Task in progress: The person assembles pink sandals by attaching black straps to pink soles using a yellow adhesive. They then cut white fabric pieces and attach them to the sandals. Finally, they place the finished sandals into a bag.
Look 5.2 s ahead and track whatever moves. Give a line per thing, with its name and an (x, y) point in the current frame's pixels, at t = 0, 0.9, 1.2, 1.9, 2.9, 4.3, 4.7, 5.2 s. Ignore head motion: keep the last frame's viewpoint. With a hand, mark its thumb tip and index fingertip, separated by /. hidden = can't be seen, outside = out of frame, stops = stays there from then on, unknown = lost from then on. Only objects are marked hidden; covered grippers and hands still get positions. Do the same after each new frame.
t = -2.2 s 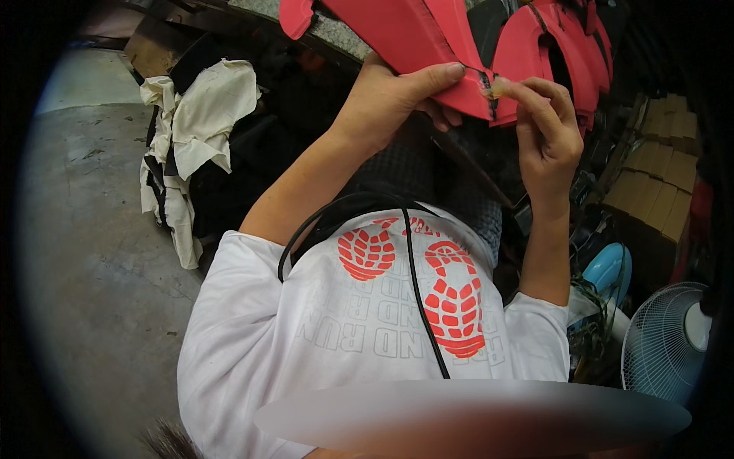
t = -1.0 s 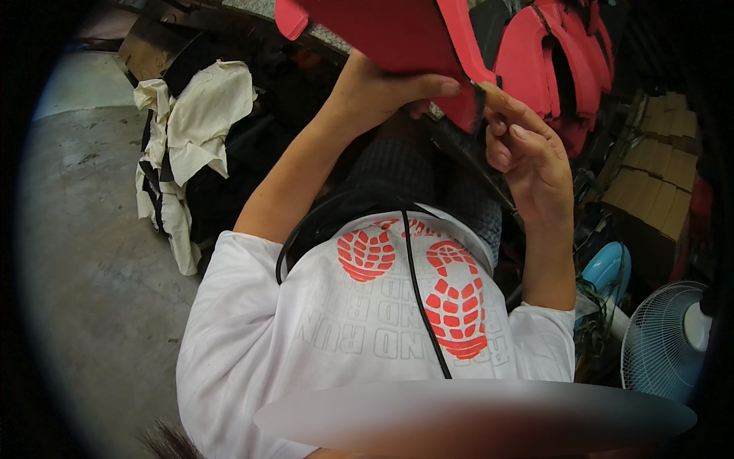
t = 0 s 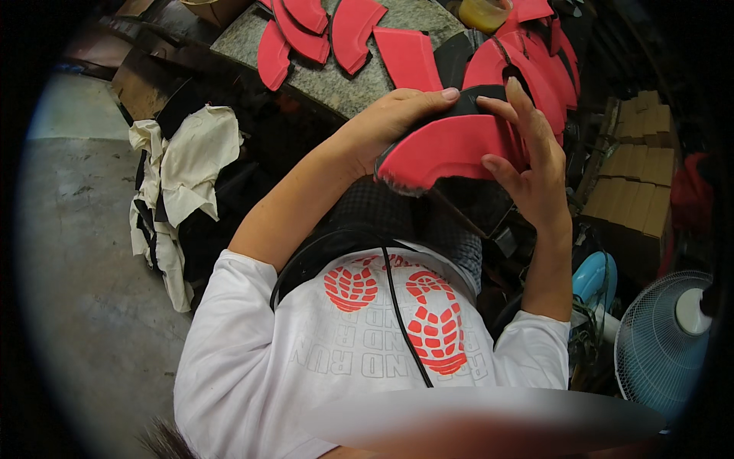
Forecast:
pink and black curved sandal piece: (459, 143) (515, 69) (515, 69) hidden hidden hidden hidden hidden
pink and black curved sandal piece: (411, 60) (413, 65) (418, 49) (395, 147) (459, 109) (475, 105) (520, 127) (459, 107)
left hand: (454, 87)/(467, 114) (425, 126)/(453, 106) (423, 72)/(427, 37) (423, 74)/(433, 74) (415, 113)/(451, 89) (468, 40)/(474, 26) (495, 62)/(492, 61) (437, 34)/(445, 19)
right hand: (479, 152)/(508, 83) (561, 74)/(598, 59) (558, 86)/(569, 52) (489, 120)/(477, 52) (571, 115)/(470, 90) (514, 124)/(512, 70) (518, 123)/(542, 88) (552, 98)/(573, 50)

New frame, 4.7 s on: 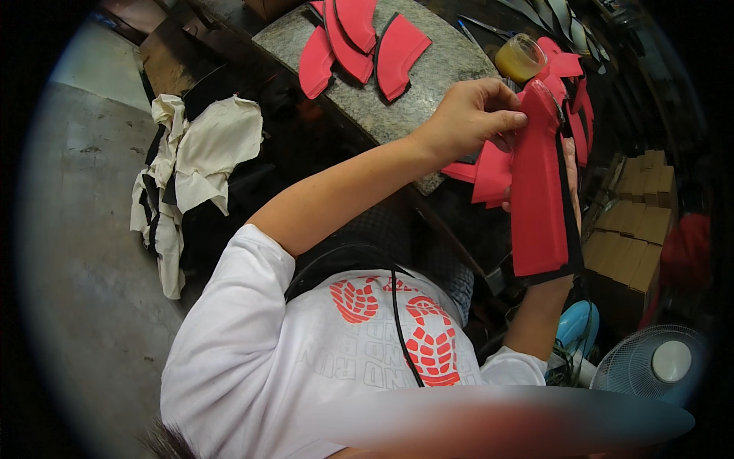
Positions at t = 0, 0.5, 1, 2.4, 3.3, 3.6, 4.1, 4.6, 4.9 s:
pink and black curved sandal piece: (539, 184) (490, 158) (490, 158) (490, 158) (490, 158) (490, 158) (490, 158) hidden hidden
pink and black curved sandal piece: (398, 54) (398, 54) (406, 62) (399, 175) (423, 124) (504, 165) (454, 166) (473, 160) (473, 160)
pink and black curved sandal piece: (346, 50) (346, 50) (346, 50) (346, 50) (346, 50) (346, 50) (346, 50) (346, 50) (363, 60)
pink and black curved sandal piece: (315, 63) (315, 63) (315, 63) (315, 63) (315, 63) (315, 63) (315, 63) (315, 63) (331, 86)
left hand: (524, 117)/(521, 114) (474, 77)/(484, 64) (388, 88)/(408, 73) (437, 114)/(444, 106) (421, 99)/(425, 71) (477, 100)/(486, 74) (478, 132)/(486, 115) (412, 67)/(423, 32) (353, 62)/(351, 25)
right hand: (533, 176)/(559, 145) (565, 154)/(593, 112) (531, 57)/(518, 35) (497, 171)/(476, 109) (587, 203)/(492, 144) (535, 176)/(524, 117) (537, 168)/(582, 130) (557, 164)/(604, 135) (550, 162)/(607, 130)

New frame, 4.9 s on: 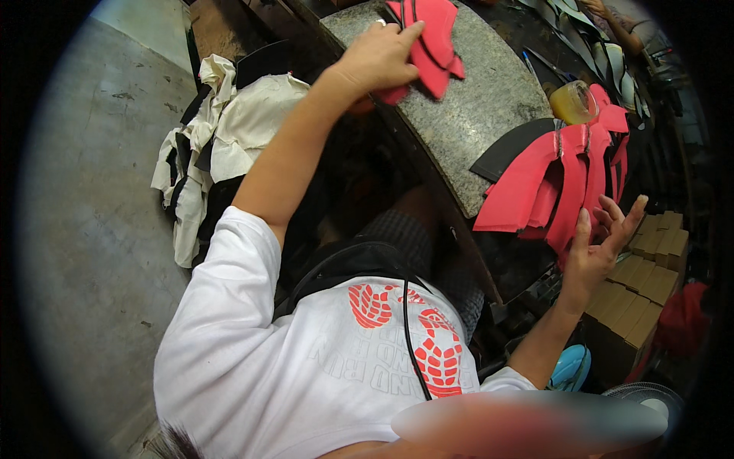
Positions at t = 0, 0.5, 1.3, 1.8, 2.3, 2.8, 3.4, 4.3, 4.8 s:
pink and black curved sandal piece: (437, 28) (487, 75) (504, 179) (488, 191) (549, 181) (545, 158) (607, 251) (592, 184) (592, 184)
pink and black curved sandal piece: (429, 69) (492, 109) (439, 62) stops
pink and black curved sandal piece: (393, 87) (470, 131) hidden hidden hidden (481, 139) stops
left hand: (417, 68)/(423, 31) (471, 85)/(496, 63) (522, 112)/(528, 102) (520, 124)/(529, 124) (508, 165)/(538, 158) (531, 110)/(526, 92) (578, 171)/(553, 151) (507, 106)/(501, 99) (495, 85)/(490, 79)
right hand: (584, 210)/(641, 192) (534, 196)/(590, 155) (585, 196)/(582, 131) (546, 198)/(550, 136) (572, 238)/(549, 158) (553, 246)/(582, 166) (604, 266)/(653, 207) (627, 128)/(631, 107) (593, 60)/(598, 95)

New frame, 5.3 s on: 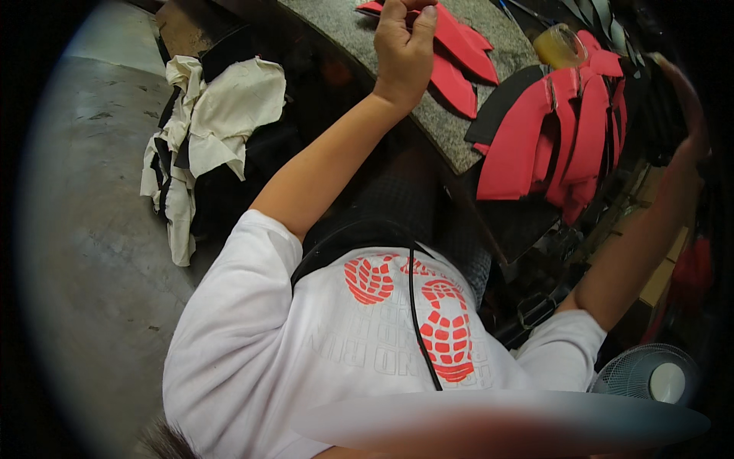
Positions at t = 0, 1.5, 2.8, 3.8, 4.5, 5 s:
pink and black curved sandal piece: (453, 32) (466, 135) (539, 140) (536, 152) (529, 166) (529, 166)
pink and black curved sandal piece: (464, 52) (464, 52) (464, 52) (464, 52) (426, 13) hidden
left hand: (433, 11)/(434, 5) (504, 72)/(512, 73) (554, 81)/(556, 61) (546, 119)/(541, 81) (468, 38)/(470, 10) outside

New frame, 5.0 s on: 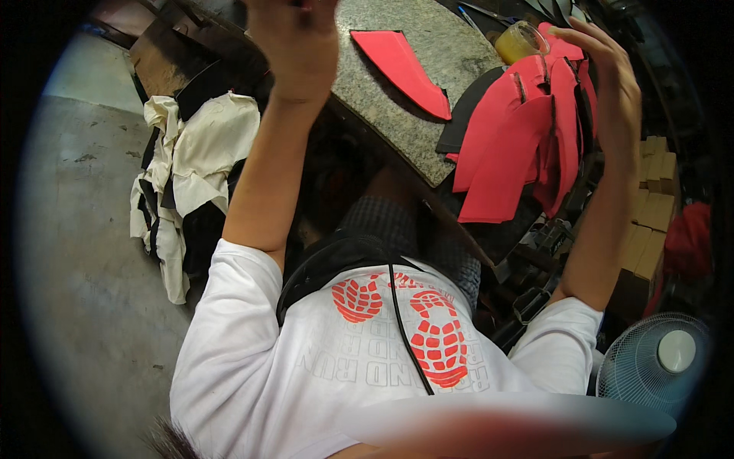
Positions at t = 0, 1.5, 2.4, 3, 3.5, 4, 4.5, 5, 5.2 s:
pink and black curved sandal piece: hidden (470, 153) (515, 146) (572, 130) (576, 123) stops
pink and black curved sandal piece: (401, 71) (401, 71) (401, 71) (401, 71) (402, 71) (392, 67) (437, 114) (430, 143) (425, 133)
left hand: outside (444, 151)/(470, 138) (504, 103)/(508, 84) (494, 126)/(506, 103) (414, 108)/(443, 75) (428, 93)/(434, 64) (448, 54)/(448, 59) (448, 73)/(463, 92) (451, 75)/(457, 82)
right hand: (605, 61)/(567, 27) (557, 192)/(479, 125) (523, 185)/(537, 105) (589, 107)/(608, 92) (541, 30)/(531, 16) (582, 14)/(563, 26) (594, 168)/(542, 72) (499, 178)/(485, 105) (516, 196)/(484, 127)

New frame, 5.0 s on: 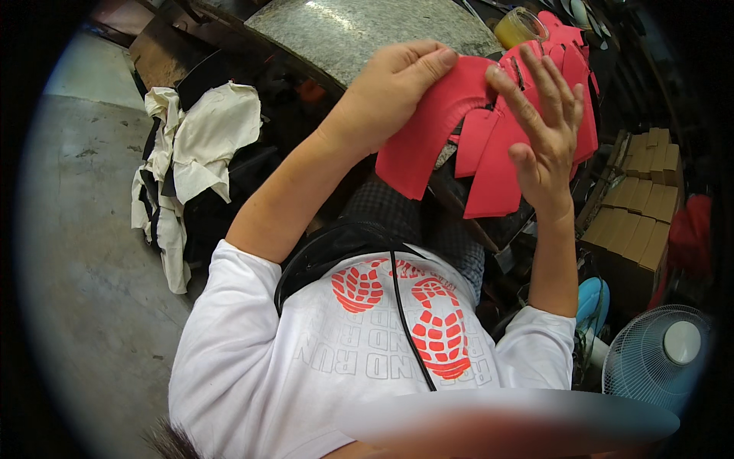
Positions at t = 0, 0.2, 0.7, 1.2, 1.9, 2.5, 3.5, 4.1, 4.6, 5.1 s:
pink and black curved sandal piece: (430, 120) (424, 111) (480, 137) (487, 140) (483, 107) (465, 114) (585, 53) stops
clear jar of yellow adhesive: (520, 30) (520, 30) (520, 30) (520, 30) (520, 30) (520, 30) (520, 30) (520, 30) (524, 30) (482, 24)
left hand: (447, 53)/(463, 72) (449, 54)/(457, 62) (458, 137)/(466, 134) (450, 146)/(476, 135) (494, 59)/(500, 39) (455, 39)/(475, 39) (466, 23)/(469, 20) (490, 3)/outside (522, 43)/(533, 16) (477, 43)/outside
right hand: (501, 156)/(485, 85) (519, 173)/(484, 107) (550, 200)/(489, 108) (539, 198)/(485, 113) (503, 178)/(528, 80) (529, 129)/(551, 64) (586, 57)/(624, 61) (623, 85)/(646, 83) (624, 175)/(657, 160) (613, 210)/(651, 197)

